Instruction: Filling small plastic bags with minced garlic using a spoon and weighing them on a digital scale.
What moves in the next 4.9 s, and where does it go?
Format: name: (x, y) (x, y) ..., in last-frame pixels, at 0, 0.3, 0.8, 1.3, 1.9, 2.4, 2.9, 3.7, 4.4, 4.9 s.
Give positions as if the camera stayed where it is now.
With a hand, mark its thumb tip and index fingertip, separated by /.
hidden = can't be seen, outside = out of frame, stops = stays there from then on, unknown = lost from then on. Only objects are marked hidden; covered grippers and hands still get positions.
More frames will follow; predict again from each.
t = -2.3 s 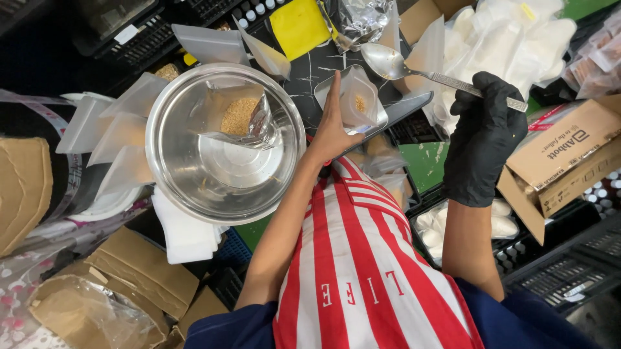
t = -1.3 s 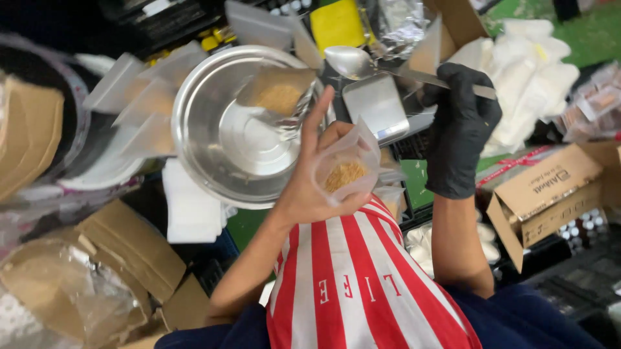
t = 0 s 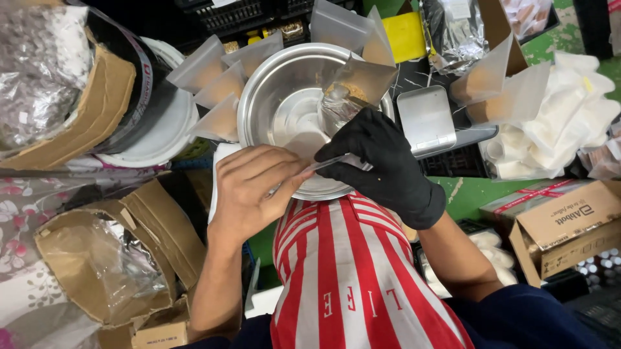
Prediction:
small translucent plastic bag: (328, 165) (330, 172) (372, 167) (408, 167) (438, 76) (411, 71) (422, 60) stops
small translucent plastic bag: hidden hidden hidden hidden hidden (236, 186) (291, 180) (347, 155) (338, 158) (327, 167)
left hand: (313, 166)/(304, 173) (325, 164)/(325, 164) (355, 163)/(360, 164) (420, 165)/(424, 164) (245, 189)/(203, 198) (233, 203)/(209, 204) (259, 185)/(247, 186) (367, 156)/(353, 115) (330, 161)/(331, 168) (335, 180)/(327, 184)
right hand: (320, 166)/(321, 152) (339, 163)/(342, 157) (391, 171)/(393, 162) (428, 176)/(430, 176) (450, 72)/(457, 60) (426, 57)/(423, 48) (342, 171)/(344, 91) (359, 164)/(366, 149) (340, 159)/(336, 141) (318, 169)/(323, 165)

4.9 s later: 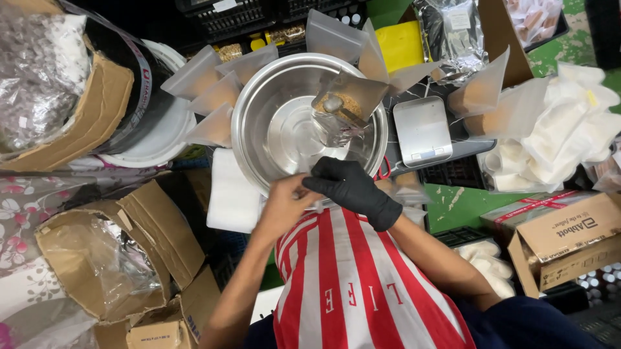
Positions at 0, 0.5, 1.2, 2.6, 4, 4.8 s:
small translucent plastic bag: (315, 179) (305, 156) (277, 129) (287, 154) (298, 189) (314, 148)
left hand: (322, 192)/(315, 195) (307, 183)/(297, 195) (292, 167)/(291, 148) (246, 149)/(238, 155) (275, 159)/(300, 144) (299, 127)/(302, 127)
right hand: (306, 181)/(311, 177) (306, 181)/(311, 178) (308, 158)/(304, 144) (289, 143)/(316, 157) (354, 132)/(355, 116) (354, 108)/(358, 107)

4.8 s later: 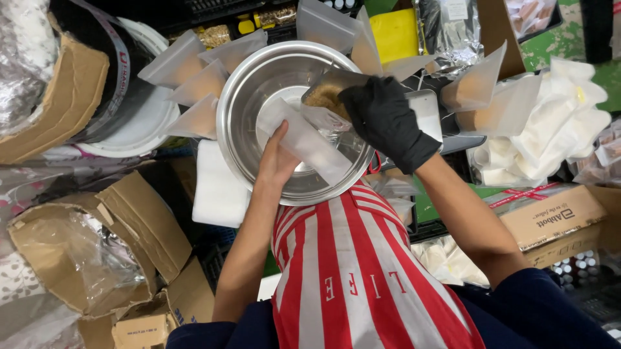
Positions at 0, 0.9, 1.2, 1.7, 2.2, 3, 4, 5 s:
metal spoon: hidden (384, 93) (395, 91) (370, 111) (397, 97) (375, 92) (375, 106) hidden
small translucent plastic bag: (304, 142) (267, 126) (285, 117) (294, 118) (290, 125) (295, 126) (297, 121) (269, 115)
left hand: (289, 120)/(292, 119) (299, 142)/(249, 94) (311, 149)/(267, 86) (321, 149)/(283, 81) (315, 152)/(279, 98) (324, 155)/(284, 103) (328, 149)/(283, 87) (298, 131)/(243, 90)
right hand: (347, 103)/(350, 101) (429, 81)/(409, 84) (448, 79)/(427, 81) (415, 94)/(402, 99) (445, 96)/(427, 96) (427, 78)/(410, 83) (440, 87)/(415, 98) (418, 128)/(409, 119)

